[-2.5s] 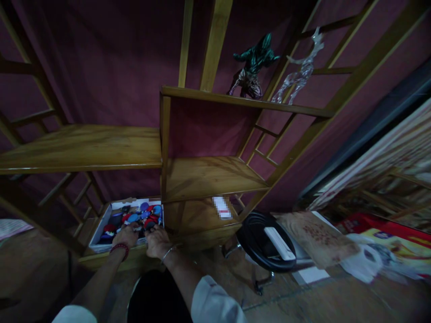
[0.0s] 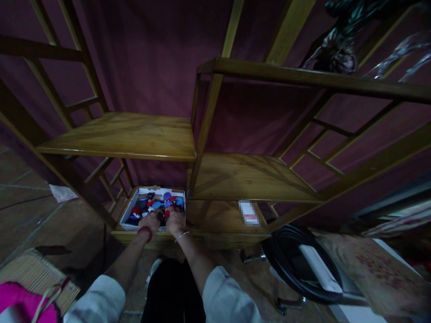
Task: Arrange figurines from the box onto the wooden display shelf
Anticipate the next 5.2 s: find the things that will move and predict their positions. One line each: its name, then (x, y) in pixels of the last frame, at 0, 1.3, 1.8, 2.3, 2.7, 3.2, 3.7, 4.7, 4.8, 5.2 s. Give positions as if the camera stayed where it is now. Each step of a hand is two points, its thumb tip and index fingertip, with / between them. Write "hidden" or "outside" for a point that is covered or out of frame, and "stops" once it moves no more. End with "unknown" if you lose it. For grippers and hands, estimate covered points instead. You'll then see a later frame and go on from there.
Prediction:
left hand: (158, 219)/(163, 213) (158, 215)/(159, 209) (160, 217)/(163, 211) (157, 217)/(162, 213) (151, 215)/(156, 213) (155, 213)/(157, 203) (156, 208)/(157, 203) (158, 218)/(161, 214) (155, 219)/(159, 214) (153, 214)/(156, 210)
right hand: (170, 219)/(168, 211) (165, 219)/(163, 214) (165, 220)/(165, 218) (166, 220)/(165, 218) (166, 220)/(165, 219) (166, 220)/(166, 219) (167, 221)/(164, 221) (167, 221)/(162, 217) stops

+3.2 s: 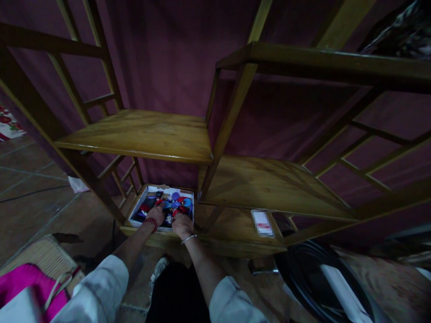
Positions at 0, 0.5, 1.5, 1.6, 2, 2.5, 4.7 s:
left hand: (163, 213)/(165, 203) (164, 208)/(165, 203) (165, 219)/(169, 214) (163, 219)/(167, 215) (161, 214)/(164, 210) (160, 221)/(162, 224) (153, 213)/(154, 212)
right hand: (174, 221)/(173, 220) (174, 223)/(172, 222) (175, 223)/(169, 218) (174, 221)/(169, 218) (172, 218)/(169, 218) (165, 233)/(164, 230) (163, 229)/(167, 232)

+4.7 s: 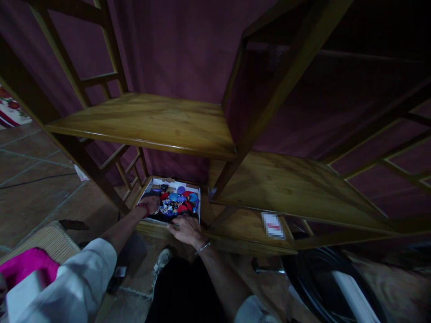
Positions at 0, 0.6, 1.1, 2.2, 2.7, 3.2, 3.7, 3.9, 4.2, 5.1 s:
left hand: (158, 206)/(160, 205) (156, 207)/(160, 207) (157, 206)/(163, 202) (157, 197)/(160, 198) (171, 206)/(172, 213) (169, 214)/(172, 213) (166, 214)/(170, 212) (159, 210)/(163, 210) (154, 210)/(158, 210) (152, 199)/(157, 193)
right hand: (169, 225)/(173, 228) (168, 225)/(172, 227) (168, 225)/(171, 226) (169, 223)/(171, 223) (173, 218)/(176, 205) (177, 214)/(179, 215) (177, 213)/(178, 213) stops

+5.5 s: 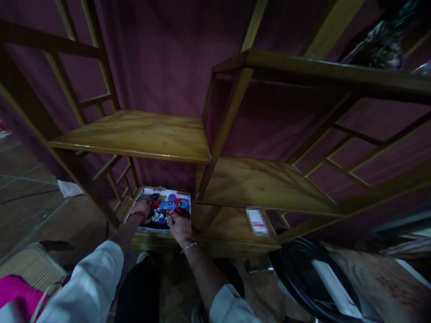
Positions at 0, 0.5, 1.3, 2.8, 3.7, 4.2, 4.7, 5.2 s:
small white cat figurine with purple base: hidden hidden hidden (175, 221) (187, 233) (197, 240) (203, 246) (205, 246)
left hand: (150, 202)/(151, 197) (153, 202)/(150, 201) (155, 206)/(151, 202) (171, 232)/(175, 214) (187, 246)/(188, 221) (196, 255)/(196, 225) (204, 263)/(201, 231) (207, 263)/(202, 230)
right hand: (170, 217)/(172, 219) (170, 217)/(172, 220) (171, 217)/(171, 218) (179, 222)/(177, 217) (192, 232)/(191, 226) (203, 239)/(200, 230) (208, 247)/(204, 234) (210, 248)/(206, 235)

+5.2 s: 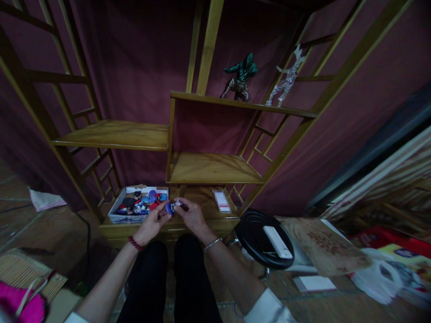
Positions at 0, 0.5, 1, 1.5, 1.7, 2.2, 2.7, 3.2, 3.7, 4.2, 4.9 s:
small white cat figurine with purple base: (172, 207) (172, 207) (172, 208) (173, 207) (174, 207) (178, 207) (180, 207) (183, 206) (186, 205) (188, 205) (192, 202)
left hand: (172, 215)/(171, 201) (173, 216)/(172, 201) (174, 216)/(175, 202) (175, 214)/(178, 202) (175, 215)/(178, 203) (177, 214)/(181, 206) (180, 215)/(183, 208) (183, 214)/(185, 203) (186, 213)/(189, 204) (189, 213)/(191, 202) (191, 211)/(194, 200)
right hand: (175, 207)/(173, 200) (174, 207)/(173, 201) (174, 208)/(172, 202) (175, 208)/(170, 203) (175, 208)/(170, 204) (178, 208)/(172, 204) (181, 208)/(176, 205) (184, 206)/(179, 195) (187, 206)/(184, 201) (189, 205)/(186, 200) (193, 204)/(189, 194)

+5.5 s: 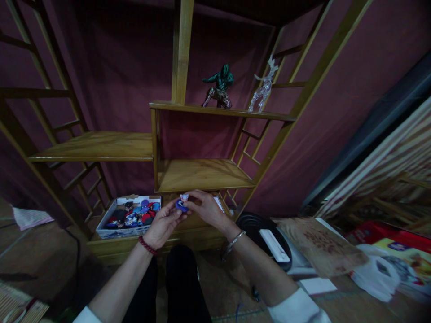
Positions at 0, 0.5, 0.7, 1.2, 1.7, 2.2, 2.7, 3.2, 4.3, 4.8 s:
small white cat figurine with purple base: (182, 203) (183, 193) (185, 191) (188, 184) (190, 177) (188, 173) (180, 180) (164, 199) (141, 211) (144, 211)
left hand: (183, 211)/(185, 200) (183, 203)/(183, 189) (186, 200)/(185, 187) (189, 192)/(190, 182) (189, 184)/(187, 176) (187, 184)/(186, 174) (180, 185)/(179, 178) (166, 204)/(165, 195) unknown
right hand: (185, 203)/(182, 198) (185, 202)/(184, 186) (187, 200)/(185, 186) (189, 193)/(187, 181) (189, 185)/(188, 176) (189, 180)/(188, 172) (181, 188)/(179, 180) (167, 203)/(165, 200) (142, 214)/(144, 214) (146, 212)/(146, 212)

